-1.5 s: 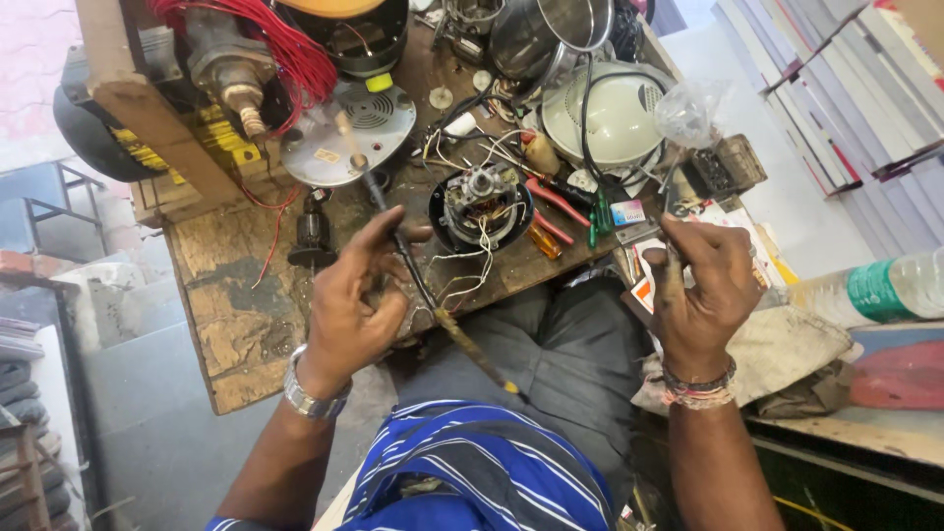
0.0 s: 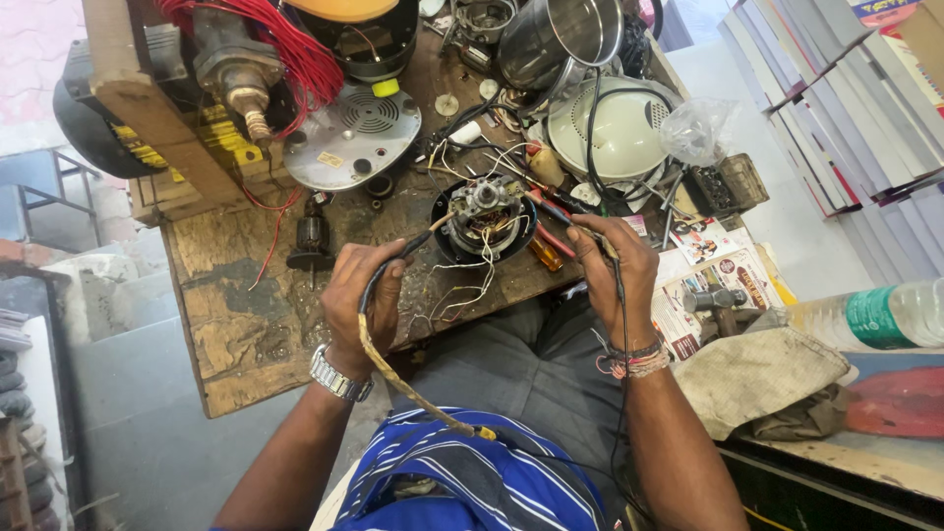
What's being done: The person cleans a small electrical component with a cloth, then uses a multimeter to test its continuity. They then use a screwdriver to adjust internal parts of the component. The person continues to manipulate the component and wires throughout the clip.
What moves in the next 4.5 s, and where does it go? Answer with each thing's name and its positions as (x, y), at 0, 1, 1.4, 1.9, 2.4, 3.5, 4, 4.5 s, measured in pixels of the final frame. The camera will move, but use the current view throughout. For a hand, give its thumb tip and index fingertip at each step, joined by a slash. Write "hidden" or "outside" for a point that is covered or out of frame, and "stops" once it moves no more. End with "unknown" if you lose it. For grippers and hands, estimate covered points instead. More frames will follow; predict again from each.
black test probe with thin black lead: (566, 218) (566, 219) (562, 217) (560, 218) (560, 219) (560, 221) (553, 234) (555, 220)
right hand: (573, 230)/(578, 216) (569, 231)/(576, 216) (571, 232)/(577, 217) (570, 234)/(575, 219) (571, 232)/(574, 218) (569, 238)/(574, 221) (561, 250)/(570, 235) (565, 234)/(568, 221)

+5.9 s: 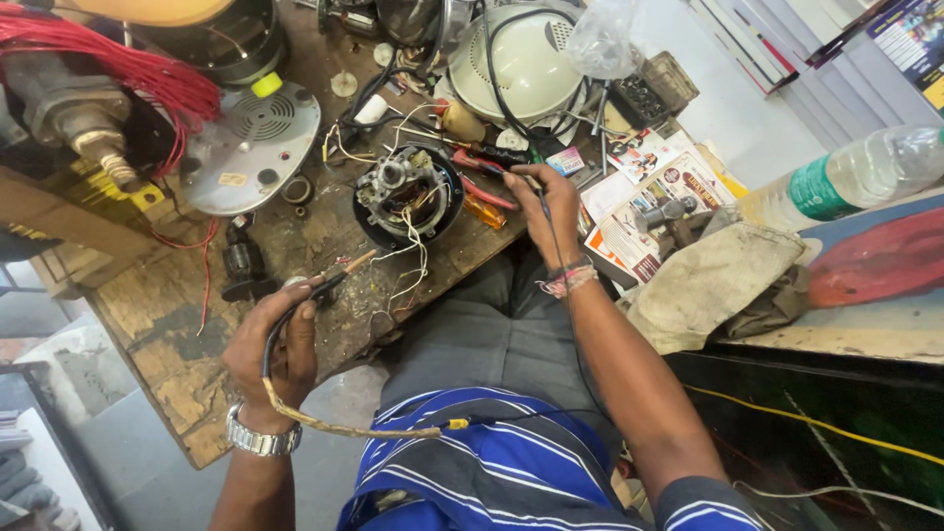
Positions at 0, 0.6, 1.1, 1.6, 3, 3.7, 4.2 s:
black test probe with yellow-taped lead: (283, 319) (292, 315) (291, 320) (293, 327) (292, 329) (297, 336) (302, 349)
black test probe with thin black lead: (516, 176) (528, 181) (557, 184) (545, 207) (525, 204) (527, 202) (531, 199)
left hand: (307, 301)/(301, 288) (321, 296)/(313, 286) (319, 298)/(311, 288) (326, 303)/(319, 290) (325, 305)/(317, 294) (333, 310)/(326, 297) (335, 334)/(328, 319)
right hand: (509, 177)/(513, 172) (528, 185)/(534, 179) (556, 186)/(562, 181) (550, 209)/(554, 205) (537, 208)/(542, 207) (535, 208)/(544, 203) (543, 204)/(552, 199)

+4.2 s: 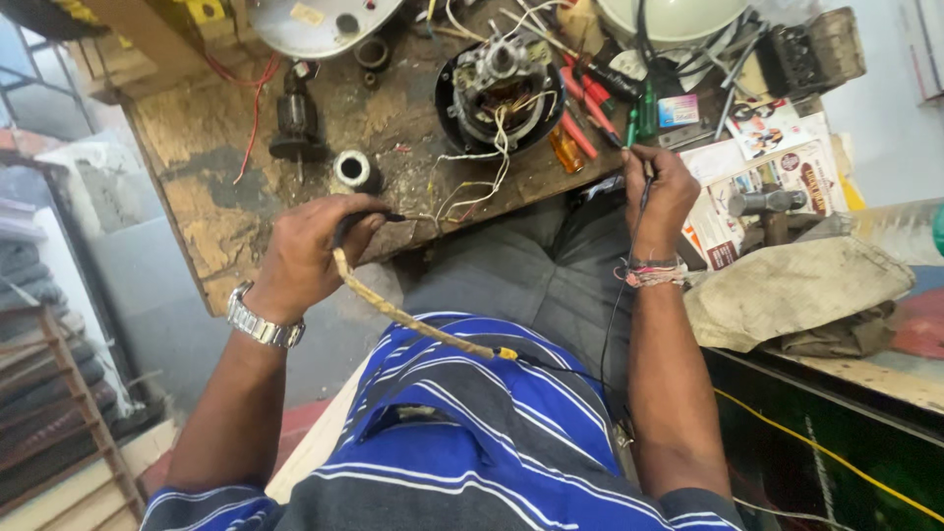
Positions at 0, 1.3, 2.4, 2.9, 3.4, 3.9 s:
black test probe with yellow-taped lead: (344, 230) (352, 240) (359, 241) (366, 242) (359, 260) (844, 279)
black test probe with thin black lead: (617, 142) (615, 141) (614, 137) (616, 138) (650, 151) (897, 232)
left hand: (379, 225)/(377, 206) (366, 242)/(369, 223) (372, 241)/(380, 221) (385, 240)/(387, 224) (362, 237)/(368, 214) (596, 278)/(723, 236)
right hand: (628, 151)/(639, 148) (620, 151)/(630, 148) (626, 146)/(636, 143) (625, 145)/(634, 144) (647, 151)/(657, 148) (721, 316)/(770, 266)

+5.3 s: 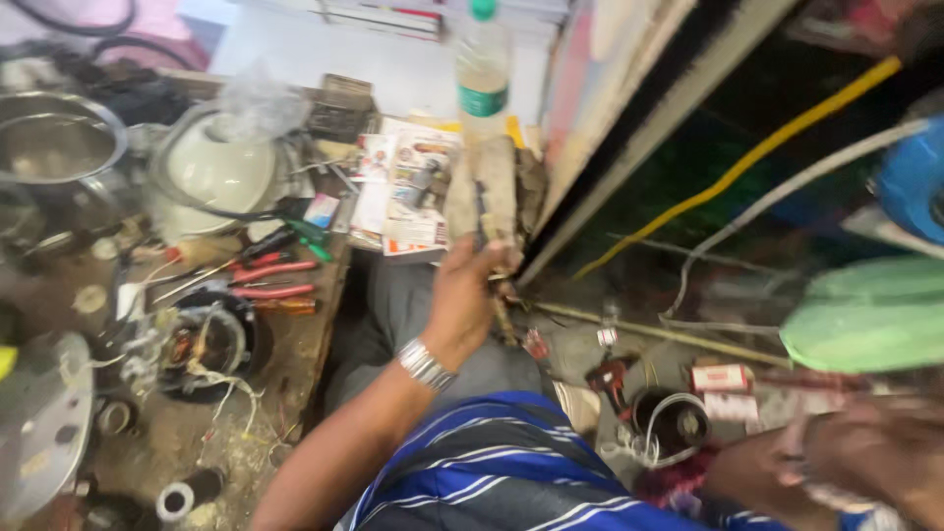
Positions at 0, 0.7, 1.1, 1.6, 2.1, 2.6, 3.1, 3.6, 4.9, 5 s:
black test probe with yellow-taped lead: (485, 258) (466, 218) stops
black test probe with thin black lead: (482, 224) (491, 170) stops
electric motor with white wires: (189, 345) (189, 345) (198, 342) (148, 349) (173, 318) (256, 293) (263, 292) (256, 309) (216, 333) (215, 330)
green-handled screwdriver: (313, 248) (313, 248) (313, 248) (313, 248) (313, 248) (313, 248) (313, 248) (313, 248) (295, 263) (267, 292)
left hand: (503, 248)/(504, 247) (206, 404)/(196, 402) (257, 355)/(123, 334) (212, 330)/(71, 350) (209, 307)/(127, 294) (278, 290)/(224, 261) (276, 284)/(236, 260) (266, 303)/(235, 279) (227, 322)/(193, 319) (232, 320)/(197, 317)
right hand: (871, 386)/(937, 373) (364, 329)/(350, 314) (297, 341)/(273, 309) (307, 324)/(285, 304) (291, 308)/(259, 263) (249, 230)/(247, 219) (254, 242)/(247, 235) (242, 262)/(236, 252) (317, 264)/(312, 245) (298, 287)/(290, 268)

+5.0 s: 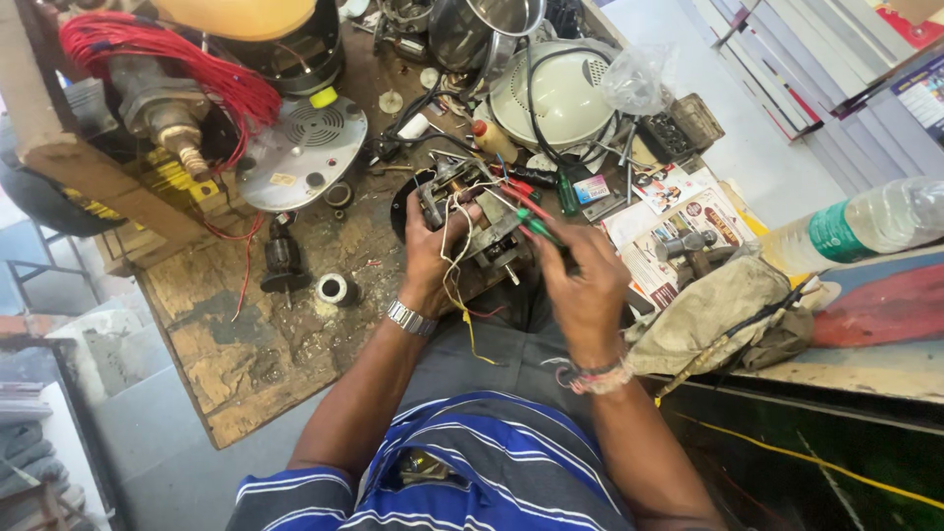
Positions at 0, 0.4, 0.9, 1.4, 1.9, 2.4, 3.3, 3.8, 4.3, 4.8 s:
green-handled screwdriver: (534, 223) (524, 209) (523, 208) (524, 208) (521, 209) (517, 209) (513, 213) (514, 213) (558, 234) (521, 334)
left hand: (473, 209)/(446, 181) (481, 217)/(452, 186) (479, 215)/(451, 184) (479, 216)/(452, 186) (478, 217)/(451, 186) (484, 226)/(450, 187) (483, 230)/(447, 193) (481, 233)/(443, 185) (494, 254)/(444, 193) (481, 213)/(441, 184)
right hand: (545, 236)/(558, 219) (532, 223)/(541, 207) (532, 221)/(541, 205) (534, 222)/(543, 207) (534, 226)/(539, 207) (528, 221)/(532, 203) (519, 226)/(527, 202) (529, 214)/(533, 203) (573, 214)/(576, 200) (487, 287)/(536, 203)

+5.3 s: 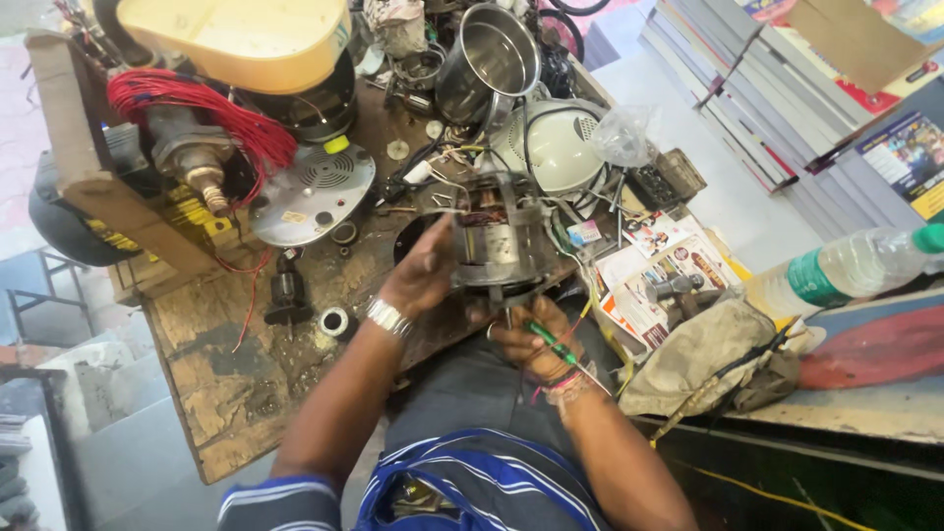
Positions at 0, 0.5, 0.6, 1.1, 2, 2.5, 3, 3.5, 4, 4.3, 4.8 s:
electric motor with white wires: (499, 236) (476, 236) (477, 234) (499, 233) (503, 233) (495, 216) (503, 202) (499, 206) (498, 210) stops
green-handled screwdriver: (558, 348) (553, 426) (548, 438) (589, 301) (523, 250) (520, 283) (487, 256) (490, 257) (491, 271) stops
left hand: (435, 256)/(479, 204) (479, 248)/(454, 196) (481, 247)/(453, 194) (505, 234)/(470, 195) (503, 241)/(465, 203) (442, 217)/(484, 192) (432, 207)/(465, 199) (471, 222)/(493, 200) (475, 232)/(471, 190) (472, 231)/(466, 190) (472, 232)/(462, 190)
right hand: (538, 305)/(487, 292) (551, 379)/(552, 385) (551, 425)/(549, 422) (592, 324)/(598, 296) (531, 266)/(541, 245) (525, 305)/(540, 290) (492, 279)/(504, 265) (493, 279)/(507, 260) (496, 295)/(508, 278) stops

